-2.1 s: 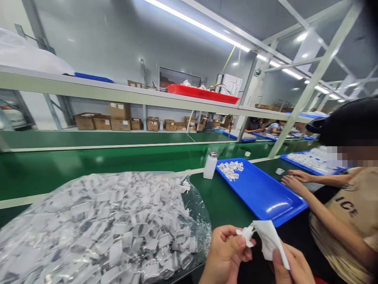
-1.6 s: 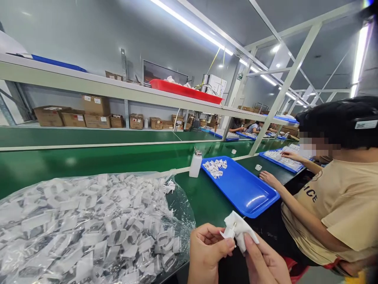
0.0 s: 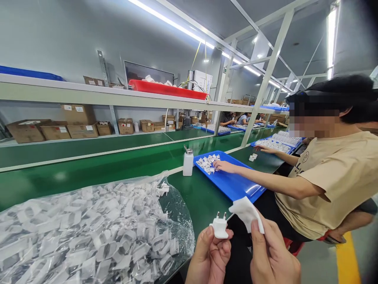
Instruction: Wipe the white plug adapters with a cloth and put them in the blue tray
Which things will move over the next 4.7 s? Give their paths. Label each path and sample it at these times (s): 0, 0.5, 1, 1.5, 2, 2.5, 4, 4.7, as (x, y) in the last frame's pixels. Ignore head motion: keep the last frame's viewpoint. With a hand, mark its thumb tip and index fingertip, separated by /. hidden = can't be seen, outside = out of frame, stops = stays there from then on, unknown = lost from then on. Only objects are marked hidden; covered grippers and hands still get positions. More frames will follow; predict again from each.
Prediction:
white cloth: (247, 213) (235, 219) (225, 221) (253, 222) (249, 217) (246, 213) (206, 191) (207, 189)
white plug adapter: (220, 227) (222, 225) (222, 229) (216, 220) (230, 205) (240, 194) (240, 194) hidden
white plug adapter: hidden hidden hidden hidden hidden hidden (182, 197) (200, 205)
left hand: (214, 228)/(221, 227) (231, 231)/(221, 222) (227, 232)/(223, 223) (220, 225)/(211, 217) (239, 187)/(237, 176) (220, 194)/(221, 194) (184, 194)/(188, 201) (208, 203)/(203, 201)
right hand: (254, 225)/(246, 217) (236, 230)/(229, 212) (236, 236)/(224, 215) (260, 235)/(254, 223) unknown

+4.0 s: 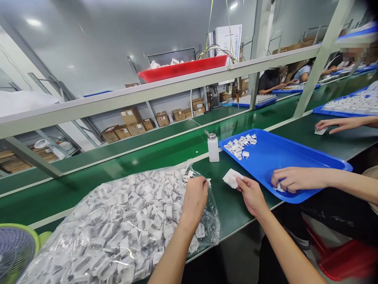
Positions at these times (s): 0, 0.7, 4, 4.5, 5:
white plug adapter: (208, 182) (226, 192) (226, 195) (227, 192) (226, 197)
left hand: (205, 182)/(210, 189) (228, 196)/(224, 192) (245, 251)/(248, 255) (223, 198)/(228, 187) (223, 202)/(224, 188)

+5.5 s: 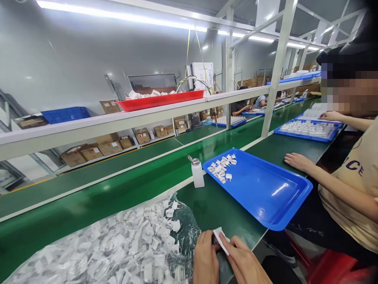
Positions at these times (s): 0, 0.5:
right hand: (230, 253)/(216, 233) (225, 243)/(212, 227)

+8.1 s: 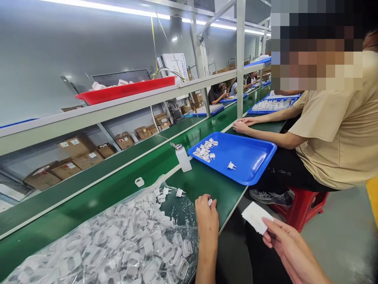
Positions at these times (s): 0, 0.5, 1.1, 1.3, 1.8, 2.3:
white cloth: (257, 217) (271, 235) (268, 235) (259, 227) (216, 212) (221, 218)
white plug adapter: (210, 202) (207, 199) (208, 210) (214, 212) (213, 215) (214, 216)
left hand: (211, 200)/(212, 196) (210, 198)/(211, 192) (199, 213)/(203, 197) (208, 218)/(212, 208) (213, 218)/(217, 211) (212, 218)/(216, 212)
right hand: (262, 216)/(265, 232) (277, 236)/(275, 246) (275, 236)/(278, 253) (265, 226)/(271, 250) (226, 223)/(215, 206) (228, 227)/(217, 209)

